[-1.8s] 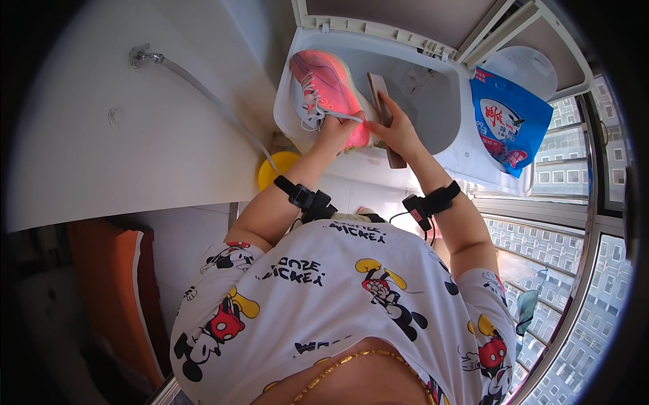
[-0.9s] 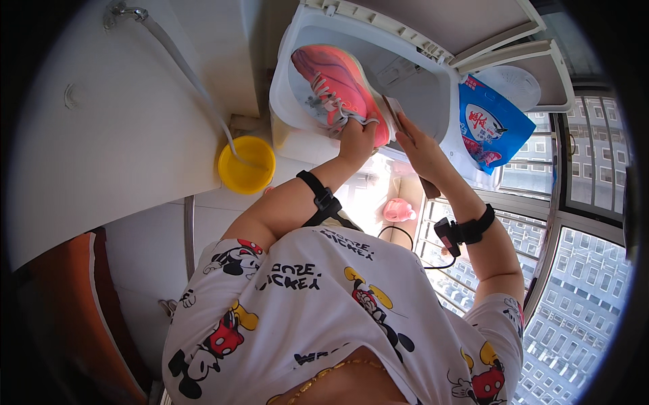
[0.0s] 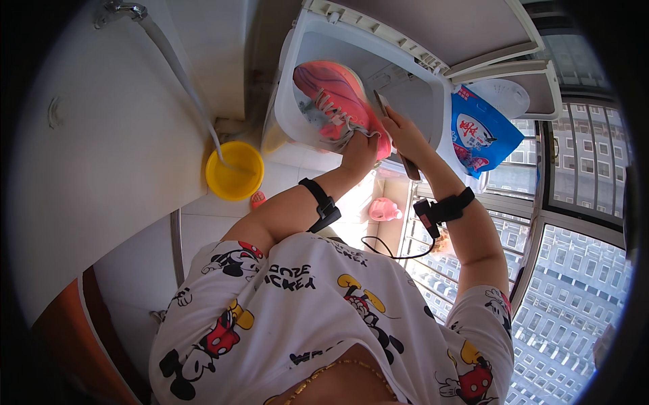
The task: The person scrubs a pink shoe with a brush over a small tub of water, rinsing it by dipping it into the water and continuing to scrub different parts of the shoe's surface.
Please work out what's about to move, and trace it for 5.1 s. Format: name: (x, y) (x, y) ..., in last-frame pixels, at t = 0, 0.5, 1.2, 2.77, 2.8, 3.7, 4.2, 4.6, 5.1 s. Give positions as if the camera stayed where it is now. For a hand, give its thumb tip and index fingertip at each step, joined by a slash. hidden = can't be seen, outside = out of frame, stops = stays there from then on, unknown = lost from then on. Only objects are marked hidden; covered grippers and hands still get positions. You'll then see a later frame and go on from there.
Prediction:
pink sneaker: (342, 104) (340, 107) (345, 110) (349, 109) (349, 109) (345, 111) (354, 102) (379, 111) (356, 103)
wooden scrub brush: (396, 134) (386, 123) (406, 115) (367, 80) (366, 78) (368, 92) (439, 126) (418, 118) (391, 93)
left hand: (375, 131)/(368, 136) (373, 140)/(364, 139) (356, 117)/(357, 125) (364, 130)/(355, 139) (364, 131)/(356, 138) (357, 129)/(349, 137) (356, 100)/(353, 115) (371, 84)/(385, 88) (341, 78)/(356, 69)
right hand: (384, 118)/(382, 115) (373, 111)/(371, 109) (396, 124)/(396, 96) (355, 75)/(354, 66) (353, 70)/(352, 62) (357, 85)/(355, 72) (426, 125)/(435, 104) (403, 119)/(428, 100) (386, 95)/(390, 74)

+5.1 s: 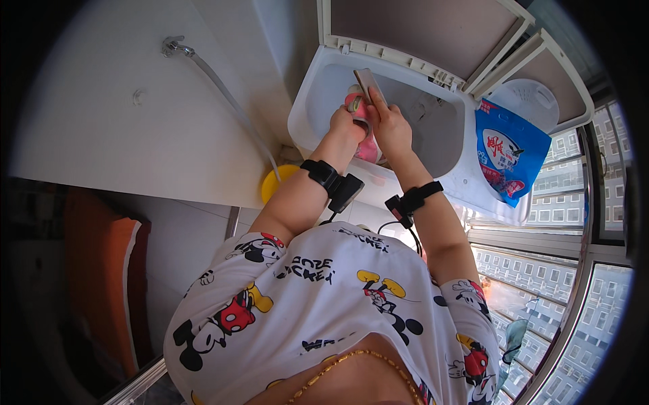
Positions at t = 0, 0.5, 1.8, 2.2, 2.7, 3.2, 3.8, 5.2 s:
pink sneaker: (362, 124) (363, 120) (369, 108) (364, 108) (397, 103) (402, 101) (389, 114) (361, 101)
wooden scrub brush: (375, 104) (374, 101) (406, 108) (395, 99) (442, 84) (446, 76) (379, 65) (375, 121)
left hand: (346, 102)/(358, 94) (344, 99)/(355, 90) (332, 86)/(364, 79) (330, 86)/(357, 83) (341, 105)/(368, 107) (371, 96)/(377, 86) (403, 109)/(410, 108) (355, 85)/(365, 84)
right hand: (370, 107)/(371, 88) (366, 105)/(367, 86) (392, 100)/(413, 89) (358, 116)/(406, 77) (410, 83)/(460, 68) (417, 76)/(458, 54) (377, 89)/(384, 31) (365, 124)/(365, 106)

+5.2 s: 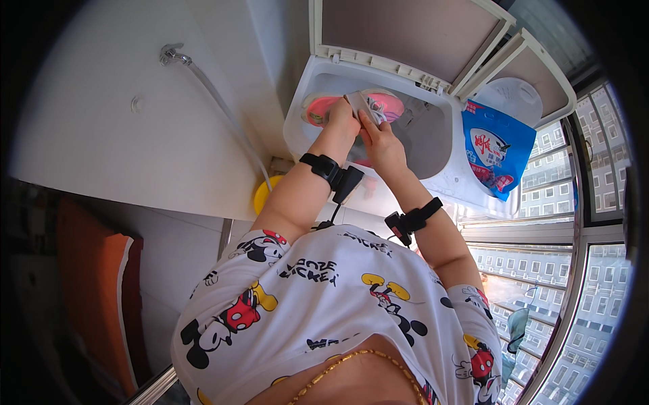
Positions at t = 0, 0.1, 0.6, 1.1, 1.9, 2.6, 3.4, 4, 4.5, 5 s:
pink sneaker: (353, 107) (359, 111) (358, 112) (364, 114) (354, 122) (365, 125) (357, 120) (348, 86) (340, 62) (338, 59)
wooden scrub brush: (368, 126) (372, 111) (372, 112) (379, 112) (374, 143) (390, 117) (373, 139) (409, 137) (368, 139) (329, 172)
left hand: (347, 92)/(356, 91) (348, 98)/(358, 96) (351, 99)/(361, 94) (360, 102)/(371, 98) (357, 108)/(366, 107) (366, 112)/(376, 110) (360, 107)/(368, 107) (333, 77)/(350, 75) (308, 56)/(327, 54) (306, 58)/(328, 53)
right hand: (359, 129)/(358, 112) (362, 108)/(364, 93) (365, 107)/(367, 93) (371, 108)/(374, 95) (372, 133)/(372, 119) (384, 106)/(387, 97) (369, 133)/(370, 121) (402, 138)/(404, 138) (365, 143)/(370, 137) (335, 173)/(332, 171)

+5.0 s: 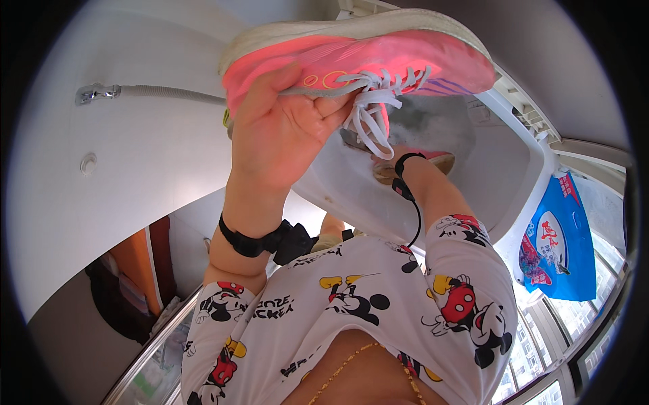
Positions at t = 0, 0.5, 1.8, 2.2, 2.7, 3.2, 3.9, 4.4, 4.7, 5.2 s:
pink sneaker: (355, 63) (356, 94) (407, 133) (402, 136) (410, 139) (404, 134) (405, 131) (395, 132) (401, 140) (403, 141)
wooden scrub brush: (363, 149) (401, 178) (422, 189) (430, 178) (437, 176) (444, 176) (421, 197) (444, 175) (441, 179) (421, 183)
left hand: (274, 67)/(334, 43) (304, 67)/(363, 64) (417, 126)/(433, 124) (402, 124)/(422, 125) (407, 123)/(426, 126) (402, 123)/(424, 125) (392, 97)/(431, 101) (407, 117)/(436, 112) (403, 118)/(436, 114) (395, 119)/(432, 116)
right hand: (370, 154)/(368, 147) (403, 178)/(391, 175) (413, 199)/(423, 174) (416, 185)/(422, 158) (426, 180)/(435, 153) (425, 184)/(436, 156) (409, 209)/(422, 185) (419, 188)/(426, 159) (418, 190)/(431, 163) (410, 193)/(419, 168)

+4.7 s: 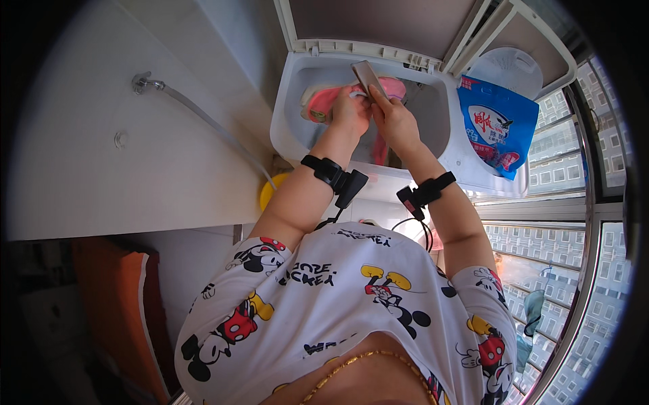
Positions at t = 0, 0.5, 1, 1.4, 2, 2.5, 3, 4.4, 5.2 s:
pink sneaker: (349, 98) (351, 100) (352, 101) (345, 95) (347, 100) (348, 105) (344, 136) (326, 134) (328, 138)
wooden scrub brush: (375, 95) (366, 102) (362, 101) (370, 96) (377, 95) (409, 113) (415, 135) (349, 136) (369, 146)
left hand: (344, 81)/(361, 78) (340, 86)/(360, 81) (335, 86)/(358, 83) (332, 84)/(354, 77) (342, 87)/(363, 83) (344, 103)/(354, 103) (338, 136)/(335, 140) (332, 145)/(333, 154) (335, 149)/(337, 159)
right hand: (368, 109)/(365, 90) (364, 112)/(360, 93) (360, 118)/(355, 99) (374, 112)/(370, 87) (371, 112)/(365, 92) (409, 116)/(413, 96) (419, 145)/(412, 124) (344, 135)/(348, 122) (362, 147)/(368, 135)

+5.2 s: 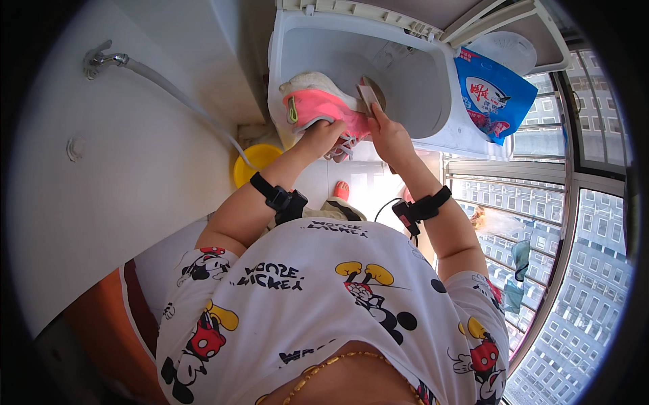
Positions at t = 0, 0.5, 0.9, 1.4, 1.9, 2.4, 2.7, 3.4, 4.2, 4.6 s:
pink sneaker: (330, 109) (345, 103) (342, 105) (347, 106) (345, 104) (349, 103) (335, 101) (346, 104) (315, 104) (307, 108)
wooden scrub brush: (375, 116) (413, 111) (336, 71) (330, 71) (333, 66) (422, 111) (367, 92) (409, 124) (373, 109) (352, 102)
left hand: (340, 122)/(341, 132) (337, 100)/(329, 101) (333, 100)/(329, 97) (335, 100)/(330, 93) (334, 101)/(330, 96) (334, 101)/(330, 99) (338, 100)/(333, 98) (336, 102)/(333, 102) (325, 109)/(324, 105) (315, 101)/(320, 101)
right hand: (369, 118)/(372, 104) (417, 122)/(410, 96) (346, 82)/(326, 64) (344, 80)/(322, 63) (341, 75)/(325, 61) (424, 118)/(415, 96) (366, 101)/(360, 83) (403, 130)/(404, 111) (366, 110)/(368, 95) (348, 108)/(349, 89)

